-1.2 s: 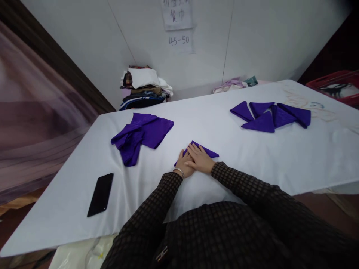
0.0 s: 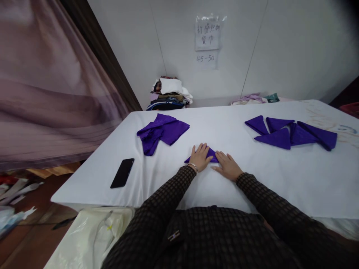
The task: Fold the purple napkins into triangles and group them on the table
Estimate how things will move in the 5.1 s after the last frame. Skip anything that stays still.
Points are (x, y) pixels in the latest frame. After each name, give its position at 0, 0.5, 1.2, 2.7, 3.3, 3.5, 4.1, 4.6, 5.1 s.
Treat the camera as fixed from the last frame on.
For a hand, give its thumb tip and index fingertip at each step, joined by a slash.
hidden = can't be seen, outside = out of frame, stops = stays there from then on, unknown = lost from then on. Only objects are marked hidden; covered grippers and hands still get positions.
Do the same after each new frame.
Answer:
left hand: (211, 157)/(207, 147) (212, 159)/(210, 149) (208, 160)/(211, 148) (188, 163)/(188, 157) (187, 162)/(187, 163) (184, 163)/(186, 161) (212, 160)/(208, 149) unknown
right hand: (213, 167)/(214, 154) (205, 164)/(206, 149) (200, 161)/(201, 147) (210, 165)/(211, 154) (211, 166)/(211, 154) (211, 166)/(211, 154) (215, 167)/(215, 155) (222, 155)/(221, 150) (208, 154)/(209, 152)

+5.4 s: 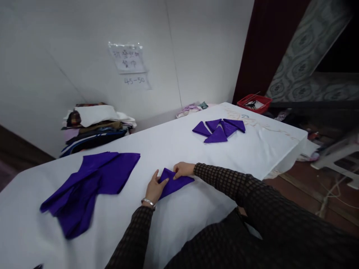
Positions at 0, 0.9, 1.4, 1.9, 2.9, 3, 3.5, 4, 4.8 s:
purple napkin folded into a triangle: (173, 182) (230, 141) (235, 138) (237, 136) (237, 136) (236, 135) (241, 133) (239, 133) (226, 147)
left hand: (167, 178)/(160, 170) (187, 171)/(185, 168) (187, 176)/(188, 173) (187, 176)/(188, 174) (187, 176)/(188, 174) (187, 176)/(188, 174) (187, 176)/(188, 174) (186, 177)/(188, 175) (190, 181)/(192, 179)
right hand: (174, 180)/(174, 176) (230, 146)/(230, 142) unknown

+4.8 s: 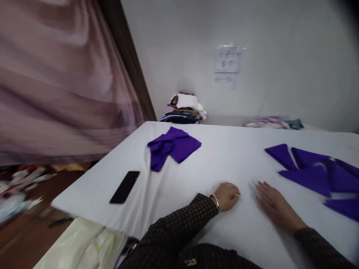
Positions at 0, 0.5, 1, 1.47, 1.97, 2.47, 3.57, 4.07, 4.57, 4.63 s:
purple cloth napkin: (165, 142) (165, 142) (166, 140) (168, 139) (189, 147) (209, 171) (212, 185) (216, 187) (203, 173) (203, 174)
left hand: (238, 198)/(241, 196) (172, 158)/(174, 156) (160, 144)/(157, 139) (159, 135)/(161, 137) (185, 133)/(185, 141) (198, 142)/(213, 148) (212, 174)/(214, 175) (207, 171)/(208, 171) (172, 149)/(172, 147) (171, 147)/(173, 147)
right hand: (258, 198)/(255, 185) (222, 206)/(216, 195) (222, 208)/(215, 195) (222, 207)/(214, 194) (213, 181)/(218, 164) (214, 171)/(209, 170) (212, 186)/(213, 171) (230, 176)/(230, 176) (287, 179)/(290, 178) (287, 181)/(291, 179)

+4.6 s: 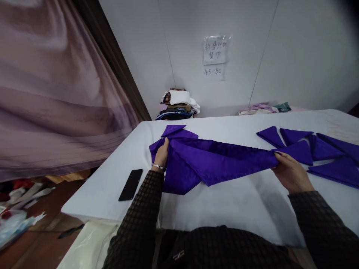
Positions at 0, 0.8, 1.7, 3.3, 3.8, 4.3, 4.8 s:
purple cloth napkin: (203, 161) (215, 155) (225, 117) (231, 179) (228, 180) (221, 174) (216, 176)
left hand: (170, 141)/(172, 141) (169, 117)/(168, 122) unknown
right hand: (275, 154)/(278, 153) (275, 133)/(276, 132) outside unknown

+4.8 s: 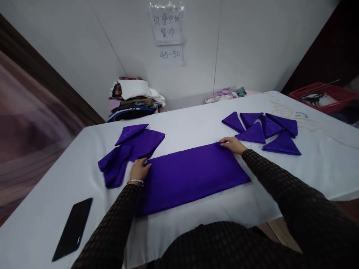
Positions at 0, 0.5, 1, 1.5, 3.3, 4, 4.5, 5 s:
purple cloth napkin: (190, 176) (188, 177) (188, 174) (192, 171) (197, 171) (194, 167) (188, 168) (189, 170)
left hand: (150, 163)/(148, 160) (148, 162)/(144, 162) (148, 160)/(148, 161) (151, 162)/(150, 161) (153, 164)/(151, 163) (153, 161)/(150, 162) (152, 159)/(149, 159) (158, 165)/(153, 158)
right hand: (221, 144)/(220, 144) (218, 147)/(218, 147) (219, 140)/(219, 138) (220, 141)/(219, 138) (221, 142)/(221, 137) (215, 145)/(213, 137) (206, 187)/(201, 171) (233, 166)/(232, 154)

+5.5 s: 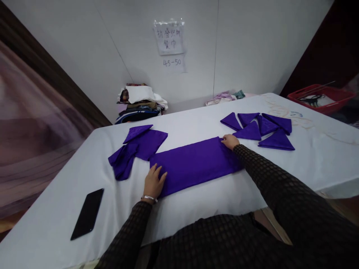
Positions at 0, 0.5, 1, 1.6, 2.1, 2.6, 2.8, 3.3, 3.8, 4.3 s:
purple cloth napkin: (194, 164) (191, 166) (191, 166) (190, 165) (193, 166) (196, 163) (196, 164) (195, 164) (193, 164) (204, 173)
left hand: (165, 173)/(162, 167) (158, 162)/(155, 157) (157, 163)/(155, 160) (157, 163)/(155, 160) (158, 163)/(156, 160) (157, 163)/(156, 159) (155, 168)/(152, 164) (154, 174)/(154, 174) (179, 191)/(184, 188) (174, 175)/(174, 174)
right hand: (222, 142)/(221, 140) (221, 137)/(220, 137) (220, 137)/(219, 137) (217, 136)/(216, 137) (218, 138)/(217, 138) (220, 134)/(220, 135) (221, 136)/(221, 134) (206, 174)/(200, 170) (189, 185)/(175, 182) (229, 172)/(223, 170)

